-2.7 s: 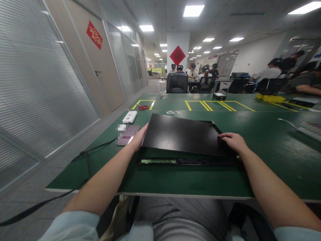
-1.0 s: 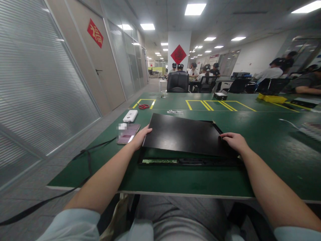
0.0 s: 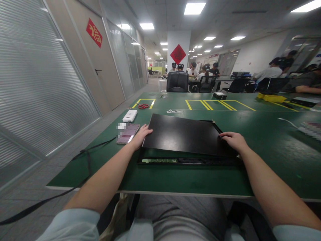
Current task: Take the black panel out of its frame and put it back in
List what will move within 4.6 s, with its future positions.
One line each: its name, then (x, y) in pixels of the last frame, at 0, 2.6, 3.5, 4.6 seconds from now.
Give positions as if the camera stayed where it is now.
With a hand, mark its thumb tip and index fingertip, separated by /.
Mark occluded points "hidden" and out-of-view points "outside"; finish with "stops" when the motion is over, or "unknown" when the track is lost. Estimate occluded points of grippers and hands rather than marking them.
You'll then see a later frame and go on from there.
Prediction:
black flat panel: (185, 134) (248, 120) (247, 124) (246, 126)
left hand: (152, 131)/(154, 127) (152, 130)/(153, 127) (155, 133)/(155, 130) (156, 135)/(157, 133)
right hand: (224, 138)/(219, 136) (255, 130)/(270, 124) (250, 134)/(268, 132) (244, 137)/(255, 137)

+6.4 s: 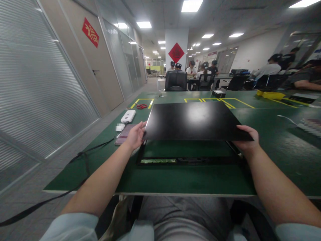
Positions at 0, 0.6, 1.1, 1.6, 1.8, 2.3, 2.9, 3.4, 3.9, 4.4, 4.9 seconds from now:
black flat panel: (193, 121) (181, 128) (184, 131) (184, 133) stops
left hand: (145, 122)/(151, 123) (144, 127)/(147, 122) (150, 131)/(151, 126) (152, 133)/(150, 126) stops
right hand: (236, 127)/(232, 122) (229, 129)/(226, 125) (228, 130)/(227, 127) (228, 130)/(227, 127) (227, 130)/(227, 127) (227, 130)/(228, 127) (225, 133)/(224, 127) (225, 133)/(224, 129) stops

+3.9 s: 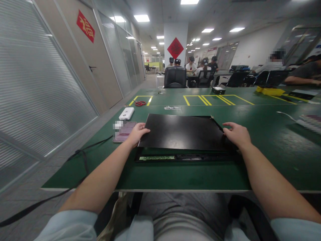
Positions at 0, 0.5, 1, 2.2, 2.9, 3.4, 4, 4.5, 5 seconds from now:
left hand: (151, 131)/(147, 125) (151, 131)/(147, 125) (151, 131)/(147, 125) (151, 131)/(147, 126) (151, 131)/(147, 126) (150, 129)/(146, 126) (149, 131)/(146, 129) (149, 133)/(148, 133) (149, 135)/(149, 133)

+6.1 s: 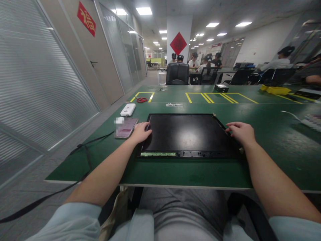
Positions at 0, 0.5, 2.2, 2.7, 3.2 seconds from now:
black flat panel: (186, 132) (186, 132) (185, 128) (185, 127) (188, 125)
right hand: (231, 129)/(226, 126) (224, 133)/(224, 131) (225, 132)/(225, 131) (224, 131)/(226, 125) (225, 126)/(227, 126)

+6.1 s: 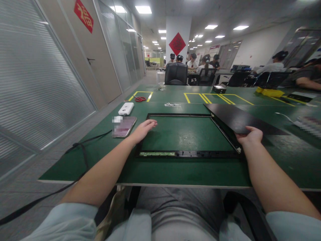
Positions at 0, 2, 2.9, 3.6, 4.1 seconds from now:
black flat panel: (242, 118) hidden (219, 114) (212, 114) (212, 110)

